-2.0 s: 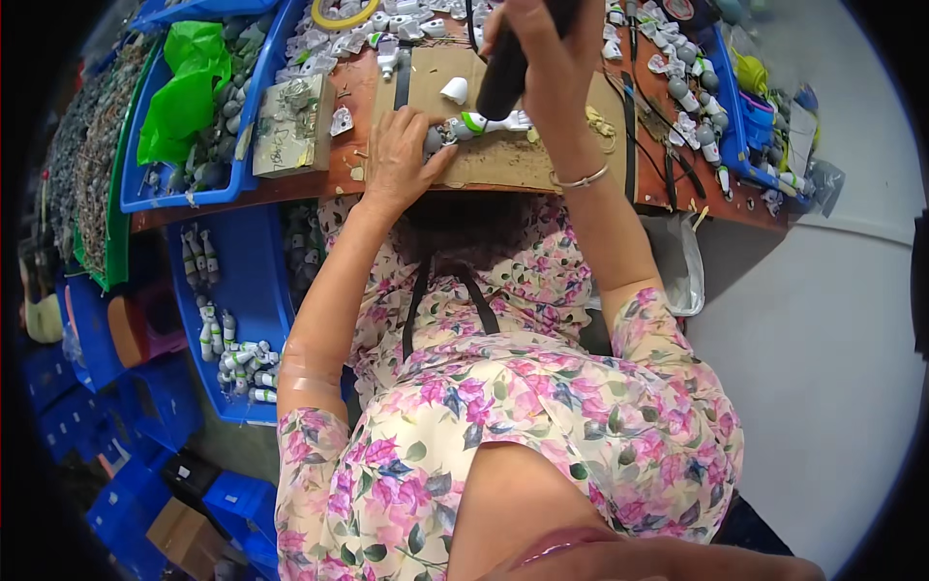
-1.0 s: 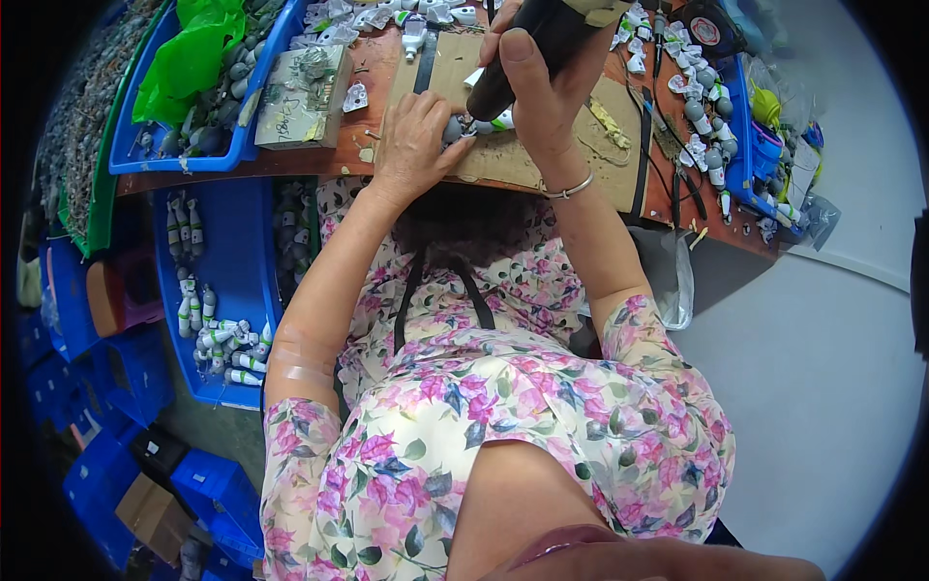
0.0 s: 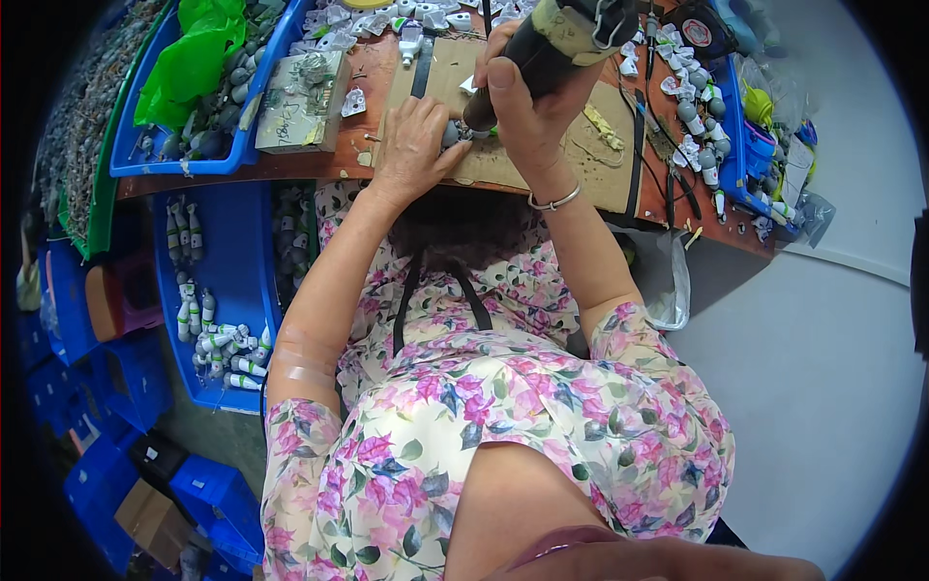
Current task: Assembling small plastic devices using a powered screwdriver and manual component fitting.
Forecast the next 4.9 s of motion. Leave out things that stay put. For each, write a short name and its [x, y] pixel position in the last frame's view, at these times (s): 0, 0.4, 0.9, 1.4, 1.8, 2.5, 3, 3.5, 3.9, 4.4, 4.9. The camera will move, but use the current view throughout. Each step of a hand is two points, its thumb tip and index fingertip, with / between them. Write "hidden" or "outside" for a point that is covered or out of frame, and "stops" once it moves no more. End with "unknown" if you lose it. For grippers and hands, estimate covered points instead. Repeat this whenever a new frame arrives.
black corded electric screwdriver: [537, 55] [538, 58] [543, 58] [563, 58] [554, 61] [542, 55] [579, 42] [588, 82] stops
white and green toy forearm: [491, 132] [489, 128] [495, 126] [501, 124] [503, 128] [502, 128] [497, 118] [473, 109] [459, 119] [467, 124] [484, 123]
gray ball joint with wire: [451, 135] [450, 134] [450, 133] [451, 132] [452, 133] [454, 132] [446, 121] [434, 113] [422, 111] [426, 127] [425, 132]
left hand: [465, 143]/[455, 119] [463, 142]/[455, 116] [464, 140]/[452, 116] [466, 140]/[452, 116] [466, 142]/[449, 119] [468, 141]/[450, 119] [457, 134]/[451, 107] [444, 125]/[438, 95] [440, 126]/[430, 95] [442, 134]/[442, 105] [446, 141]/[445, 113]
right hand: [468, 62]/[542, 17] [472, 61]/[544, 27] [481, 64]/[546, 23] [512, 57]/[583, 21] [517, 71]/[571, 28] [496, 63]/[546, 15] [564, 41]/[584, 24] [473, 116]/[485, 91] [449, 131]/[459, 103] [478, 113]/[482, 94] [498, 62]/[502, 60]

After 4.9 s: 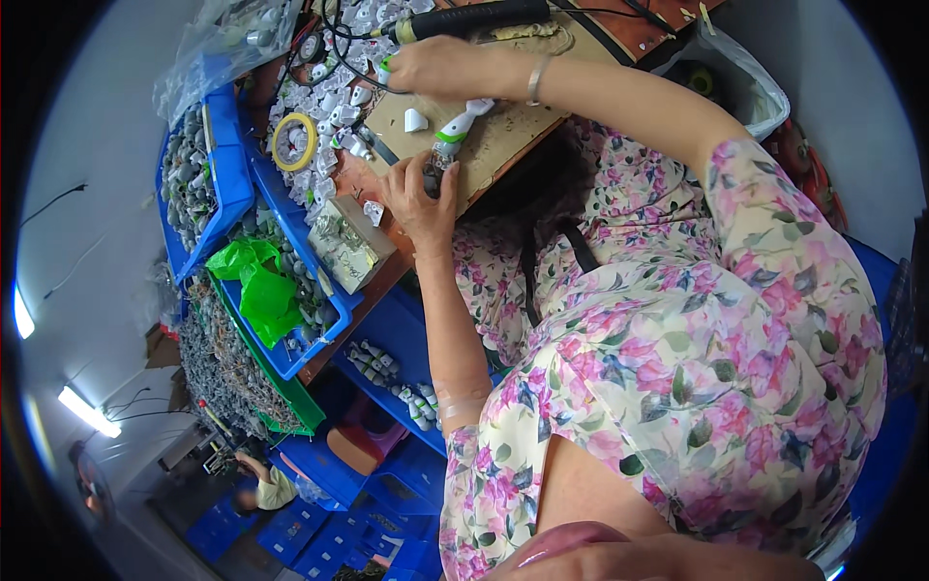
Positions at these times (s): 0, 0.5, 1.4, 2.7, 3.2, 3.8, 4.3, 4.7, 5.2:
black corded electric screwdriver: [476, 17] [476, 17] [476, 17] [476, 17] [476, 17] [476, 17] [476, 17] [476, 17] [445, 20]
white and green toy forearm: [459, 126] [455, 131] [466, 124] [471, 132] [458, 138] [494, 124] [524, 112] [489, 146] [483, 209]
gray ball joint with wire: [433, 177] [430, 177] [433, 171] [429, 178] [427, 180] [423, 166] [447, 126] [463, 164] [463, 164]
white rounded plastic half-shell: [415, 121] [415, 121] [415, 121] [415, 121] [415, 121] [415, 121] [410, 121] [397, 138] [397, 138]
small blue-collared hand screwdriver: hidden hidden hidden [428, 91] [476, 81] stops
left hand: [453, 166]/[428, 153] [448, 167]/[424, 156] [455, 163]/[430, 151] [449, 163]/[425, 152] [447, 167]/[418, 149] [441, 152]/[434, 132] [467, 118]/[455, 99] [491, 148]/[463, 134] [497, 205]/[467, 198]
right hand: [413, 83]/[413, 79] [375, 87]/[377, 84] outside [433, 101]/[434, 92] [469, 143]/[454, 123] [490, 110]/[500, 133] [529, 105]/[524, 119] [512, 182]/[494, 136] [463, 18]/outside

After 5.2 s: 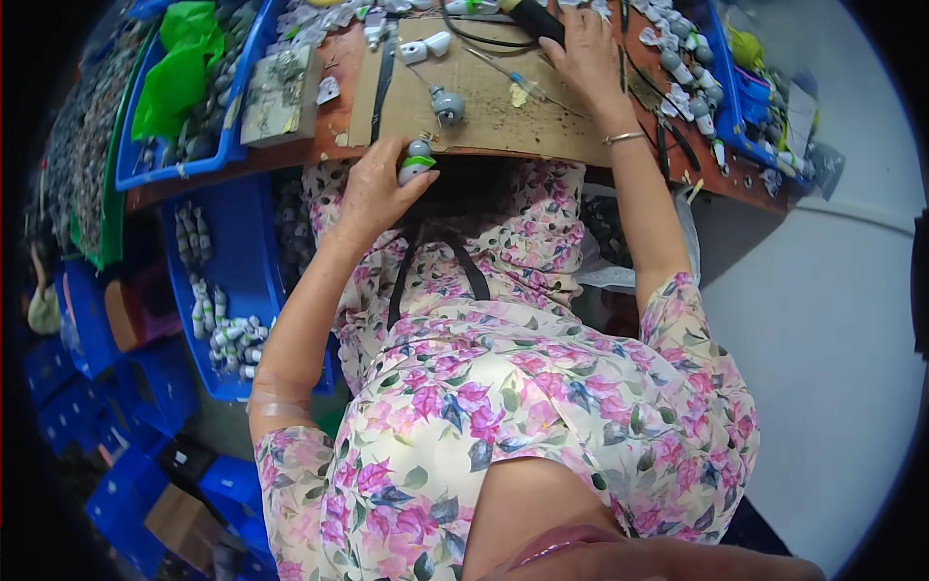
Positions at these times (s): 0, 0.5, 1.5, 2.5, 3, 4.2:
black corded electric screwdriver: [540, 22] [585, 45] [518, 84] [462, 95] [499, 75] [599, 51]
white and green toy forearm: [417, 167] [456, 175] [480, 182] [488, 176] [488, 175] [443, 124]
gray ball joint with wire: [447, 106] [447, 106] [447, 106] [447, 106] [447, 106] [440, 78]
left hand: [430, 174]/[412, 147] [466, 166]/[467, 174] [489, 174]/[489, 181] [497, 171]/[493, 187] [498, 171]/[495, 185] [461, 116]/[457, 123]
right hand: [553, 34]/[573, 18] outside [503, 106]/[549, 7] [397, 137]/[454, 48] [472, 80]/[484, 30] [447, 89]/[459, 89]

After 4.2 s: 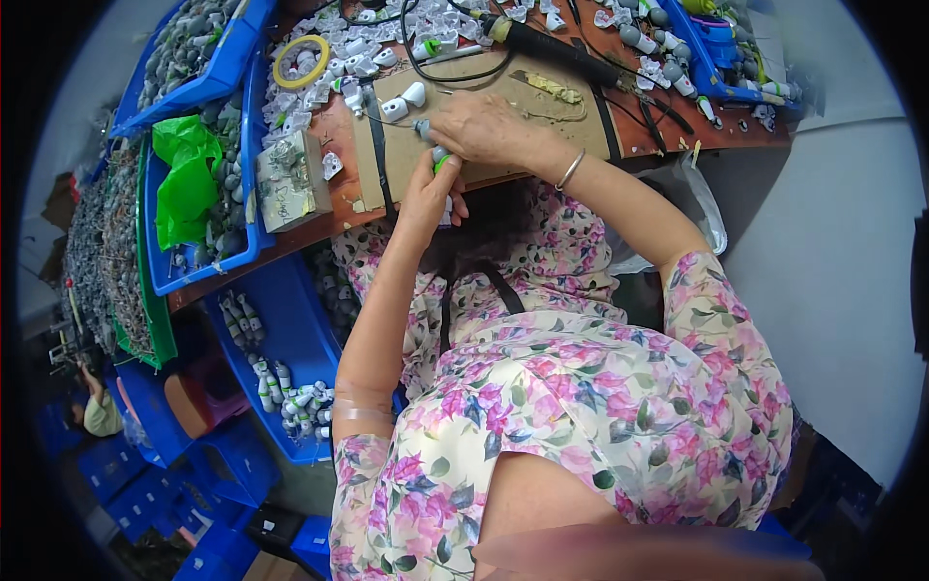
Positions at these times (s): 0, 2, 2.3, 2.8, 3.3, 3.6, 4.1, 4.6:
white and green toy forearm: [443, 168] [457, 103] [447, 121] [434, 143] [452, 110] [450, 103] stops
gray ball joint with wire: [425, 129] [474, 150] [438, 149] [395, 172] [370, 157] [373, 144] [370, 136] hidden
left hand: [456, 157]/[455, 162] [448, 108]/[449, 77] [448, 149]/[438, 124] [406, 178]/[399, 158] [376, 150]/[372, 141] [366, 127]/[368, 128] [337, 111]/[350, 113] [237, 170]/[253, 147]
right hand: [436, 135]/[447, 131] [479, 150]/[469, 170] [444, 156]/[428, 166] [433, 121]/[420, 126] [471, 111]/[467, 100] [468, 105]/[465, 94] [452, 104]/[449, 84] [346, 163]/[323, 151]

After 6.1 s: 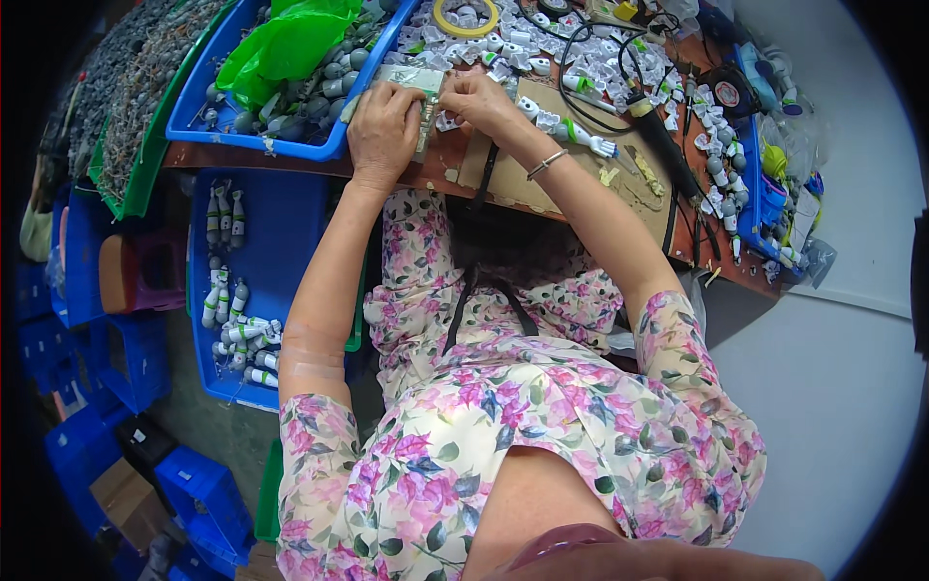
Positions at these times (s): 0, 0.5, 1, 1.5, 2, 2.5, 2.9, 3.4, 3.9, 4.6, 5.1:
black corded electric screwdriver: [665, 148] [665, 148] [665, 148] [665, 148] [665, 148] [665, 148] [665, 148] [665, 148] [665, 148] [679, 140] [698, 130]
white and green toy forearm: [578, 135] [578, 135] [578, 135] [578, 135] [578, 135] [578, 135] [569, 139] [576, 145] [576, 145] [561, 171] [562, 172]
left hand: [416, 101]/[420, 95] [416, 103]/[419, 96] [418, 102]/[421, 96] [417, 104]/[421, 99] [422, 106]/[427, 92] [518, 130]/[516, 120] [508, 150]/[508, 140] [496, 158]/[495, 124] [506, 160]/[513, 137] [539, 175]/[549, 155] [554, 179]/[556, 154]
right hand: [436, 99]/[441, 111] [440, 102]/[444, 113] [437, 99]/[442, 110] [436, 101]/[440, 112] [558, 56]/[556, 51] [574, 214]/[579, 207] [581, 148]/[584, 141] [415, 107]/[429, 104] [485, 64]/[495, 49] [703, 124]/[708, 88] [666, 120]/[717, 104]

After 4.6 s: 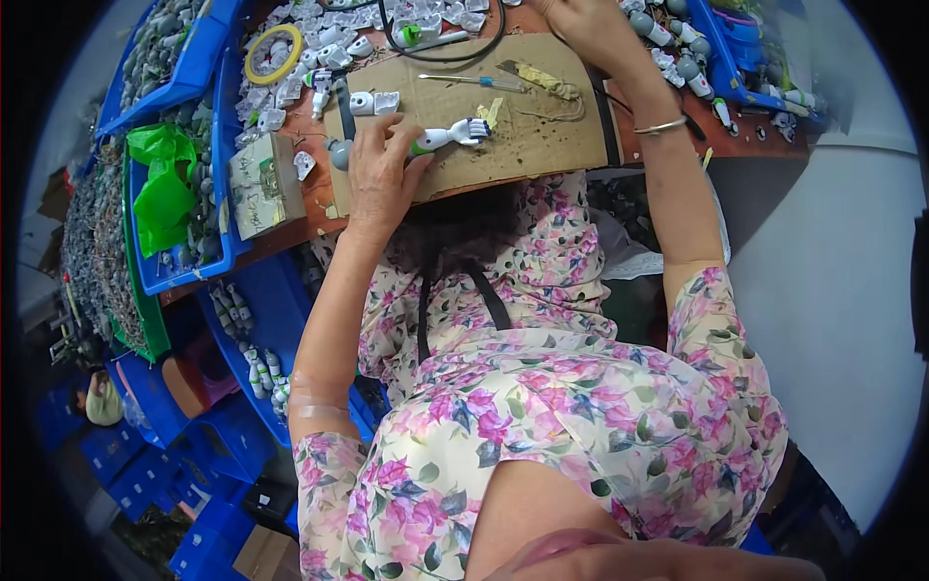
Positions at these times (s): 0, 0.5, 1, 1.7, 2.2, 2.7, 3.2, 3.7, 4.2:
black corded electric screwdriver: [530, 30] [470, 19] [507, 46] outside outside [555, 46] stops
white and green toy forearm: [437, 139] [445, 136] [437, 138] [449, 124] [441, 132] [445, 123] [372, 95] [354, 96] [352, 108]
left hand: [425, 153]/[417, 130] [442, 149]/[426, 123] [448, 143]/[429, 121] [444, 126]/[424, 108] [404, 60]/[399, 53] [436, 136]/[431, 114] [342, 94]/[371, 93] [332, 92]/[359, 84] [343, 94]/[364, 91]
right hand: outside [408, 49]/outside [407, 109]/[397, 106] [432, 12]/outside [488, 12]/outside [482, 72]/[486, 62] [388, 118]/[383, 72] [359, 123]/[350, 71] [367, 119]/[363, 97]

